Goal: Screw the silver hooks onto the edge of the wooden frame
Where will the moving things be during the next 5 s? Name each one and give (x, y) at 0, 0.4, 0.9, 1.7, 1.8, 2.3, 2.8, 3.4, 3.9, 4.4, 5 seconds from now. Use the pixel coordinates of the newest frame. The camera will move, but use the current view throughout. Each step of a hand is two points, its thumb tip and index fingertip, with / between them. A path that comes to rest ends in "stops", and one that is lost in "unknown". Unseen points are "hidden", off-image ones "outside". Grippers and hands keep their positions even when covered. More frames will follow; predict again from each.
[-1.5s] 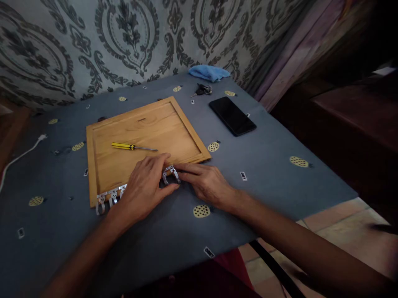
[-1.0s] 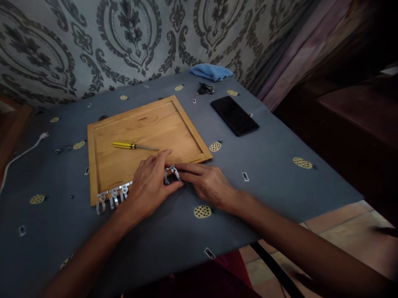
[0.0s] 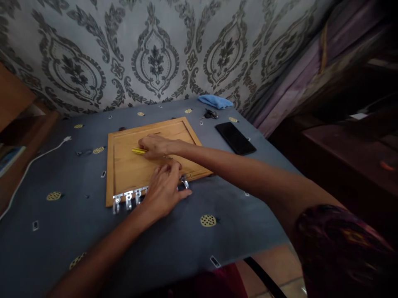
yellow and black screwdriver: (145, 152) (212, 130) (199, 154) (190, 156) (188, 156) (188, 156) (198, 153) (194, 158) (193, 161) (193, 160) (191, 157)
right hand: (138, 155)/(136, 147) (205, 124)/(209, 129) (194, 155)/(198, 153) (187, 160)/(186, 153) (185, 162)/(189, 158) (182, 162)/(182, 154) (191, 154)/(200, 153) (185, 161)/(194, 157) (187, 165)/(186, 158) (184, 165)/(190, 158) (186, 161)/(186, 153)

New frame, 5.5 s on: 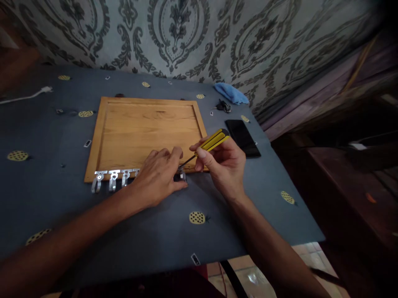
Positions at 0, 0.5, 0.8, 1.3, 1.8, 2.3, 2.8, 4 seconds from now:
yellow and black screwdriver: (204, 147) (206, 147) (205, 150) (201, 142) (196, 141) (207, 143) (203, 144) (199, 143)
right hand: (196, 149)/(201, 145) (199, 148)/(200, 144) (195, 151)/(198, 148) (190, 145)/(198, 145) (186, 146)/(191, 145) (198, 145)/(200, 142) (194, 148)/(196, 144) (190, 148)/(190, 142)

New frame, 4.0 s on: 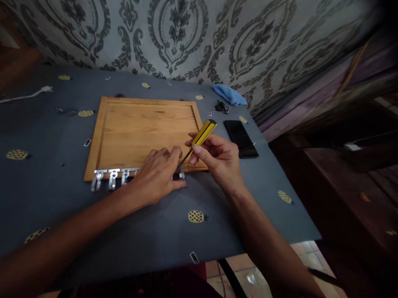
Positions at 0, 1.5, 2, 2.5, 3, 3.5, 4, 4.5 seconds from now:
yellow and black screwdriver: (198, 142) (201, 143) (202, 143) (203, 146) (202, 148) (202, 148) (206, 147) (202, 149)
right hand: (189, 147)/(189, 141) (194, 146)/(194, 140) (193, 148)/(196, 143) (193, 153)/(195, 144) (189, 154)/(197, 150) (190, 155)/(196, 151) (194, 149)/(203, 146) (188, 155)/(197, 151)

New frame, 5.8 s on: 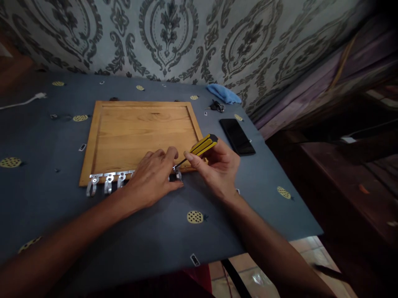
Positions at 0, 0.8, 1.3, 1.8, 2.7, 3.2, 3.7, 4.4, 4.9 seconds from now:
left hand: (180, 183)/(175, 163) (180, 182)/(175, 162) (180, 182)/(175, 163) (180, 181)/(175, 162) (180, 182)/(176, 162) (179, 182)/(175, 163) (180, 183)/(175, 163) (169, 184)/(167, 159) (171, 185)/(166, 170)
right hand: (182, 153)/(198, 159) (185, 150)/(195, 151) (181, 160)/(193, 161) (184, 160)/(188, 161) (188, 158)/(185, 154) (181, 156)/(187, 156) (187, 148)/(192, 151) (187, 148)/(194, 156) (189, 147)/(194, 155)

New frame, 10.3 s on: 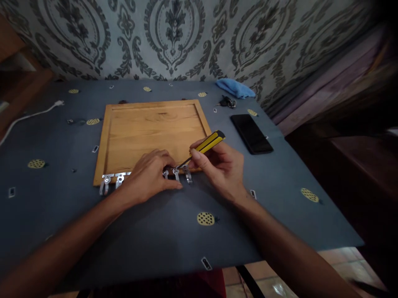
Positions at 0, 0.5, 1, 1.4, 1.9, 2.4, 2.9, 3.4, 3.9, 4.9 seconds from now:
yellow and black screwdriver: (201, 148) (200, 149) (196, 150) (194, 151) (192, 146) (189, 148) (186, 144) (189, 144) (187, 146) (184, 144)
left hand: (181, 184)/(177, 171) (182, 184)/(176, 172) (182, 184)/(175, 172) (182, 184)/(177, 170) (181, 184)/(178, 170) (181, 184)/(176, 170) (173, 190)/(169, 169) (171, 189)/(167, 172) (179, 186)/(172, 170) (179, 184)/(175, 172)
right hand: (189, 152)/(190, 152) (188, 153)/(188, 152) (184, 154)/(186, 155) (183, 152)/(191, 162) (178, 153)/(178, 142) (171, 155)/(182, 154) (173, 154)/(177, 152) (175, 152)/(183, 155) (173, 152)/(183, 157) (173, 154)/(180, 154)

